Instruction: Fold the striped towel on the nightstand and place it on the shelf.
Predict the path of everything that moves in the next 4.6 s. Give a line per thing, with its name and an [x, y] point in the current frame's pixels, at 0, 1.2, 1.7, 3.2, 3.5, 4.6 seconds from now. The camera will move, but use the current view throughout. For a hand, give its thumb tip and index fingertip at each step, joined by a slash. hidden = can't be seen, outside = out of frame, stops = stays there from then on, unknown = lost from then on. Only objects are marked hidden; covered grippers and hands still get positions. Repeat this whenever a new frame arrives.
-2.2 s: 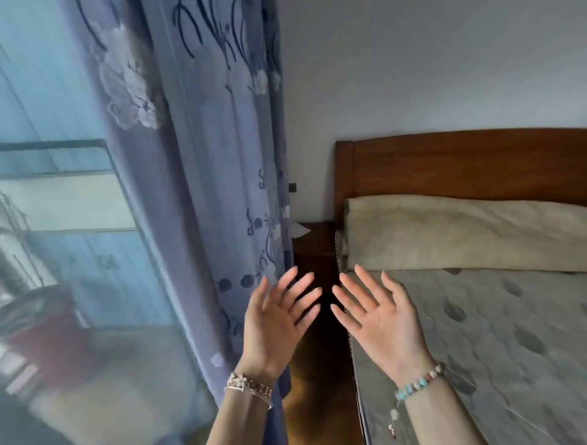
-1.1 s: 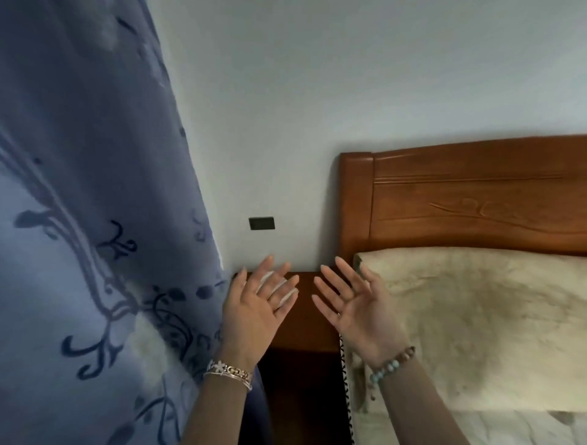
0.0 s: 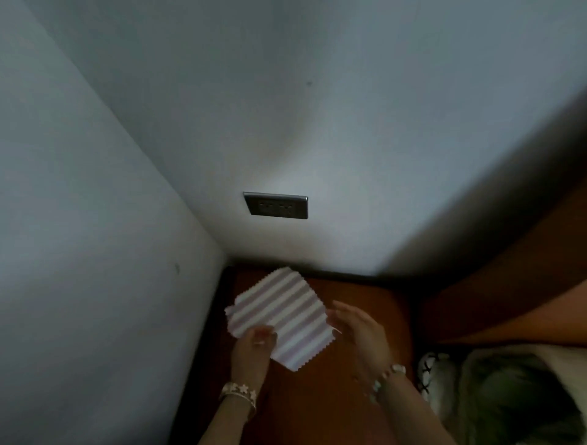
pink and white striped towel: [281, 317] [288, 302] [321, 269] [297, 339] stops
left hand: [274, 334]/[275, 330] [257, 318]/[261, 291] [268, 297]/[261, 276] [253, 357]/[252, 354] [252, 335]/[254, 336] [303, 348]/[302, 323]
right hand: [335, 316]/[330, 306] [317, 278]/[318, 278] [331, 255]/[332, 255] [340, 343]/[345, 351] [335, 327]/[335, 329] [325, 323]/[341, 319]

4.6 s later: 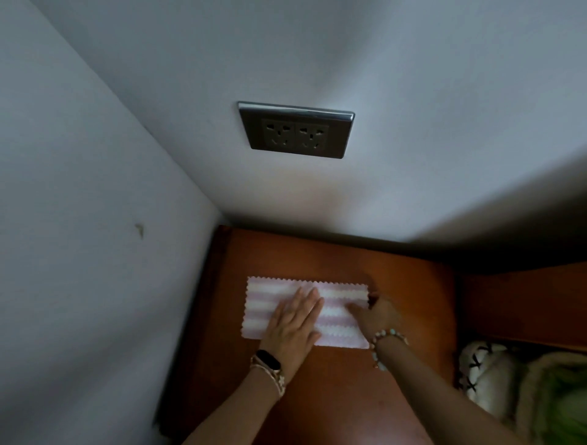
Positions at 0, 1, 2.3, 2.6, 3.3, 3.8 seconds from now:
pink and white striped towel: [306, 312] [265, 302] [267, 315] [277, 314] hidden hidden
left hand: [317, 333]/[315, 300] [248, 315]/[260, 310] [262, 314]/[250, 319] [270, 293]/[271, 307] unknown
right hand: [346, 301]/[364, 296] [245, 311]/[251, 312] [281, 312]/[298, 280] [287, 299]/[289, 303] unknown

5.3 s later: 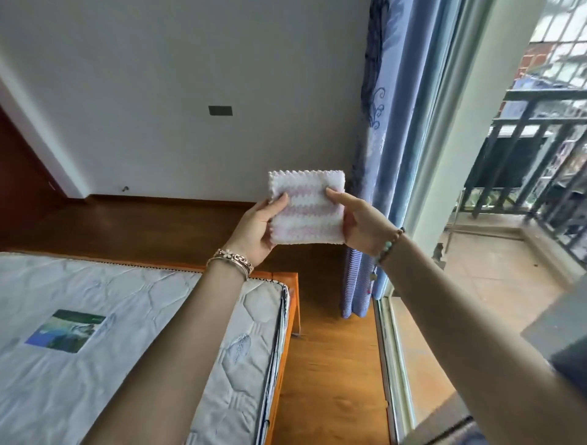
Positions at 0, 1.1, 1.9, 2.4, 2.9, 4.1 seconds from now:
pink and white striped towel: [307, 207] [303, 120] [215, 118] [161, 123] [93, 128] outside
left hand: [290, 197]/[292, 197] [297, 113]/[295, 116] [209, 117]/[208, 118] [154, 121]/[151, 124] [86, 127]/[83, 131] outside
right hand: [323, 194]/[314, 198] [307, 113]/[303, 118] [217, 113]/[214, 116] [160, 115]/[157, 120] [93, 120]/[91, 125] outside

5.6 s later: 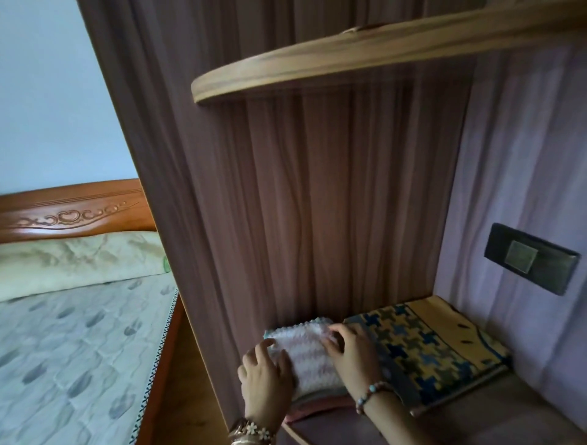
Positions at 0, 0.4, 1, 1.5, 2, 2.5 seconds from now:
pink and white striped towel: [305, 357] [308, 355] [351, 315] [429, 292] [428, 301] [436, 297]
stack of folded teal and pink cloths: [316, 398] [316, 394] [355, 352] [433, 323] [430, 328] [440, 323]
left hand: [282, 352]/[275, 346] [291, 343]/[289, 363] [336, 306]/[349, 320] [416, 292]/[415, 304] [418, 299]/[406, 315] [418, 294]/[383, 297]
right hand: [323, 335]/[330, 325] [323, 331]/[339, 354] [367, 300]/[362, 315] [442, 272]/[446, 281] unknown

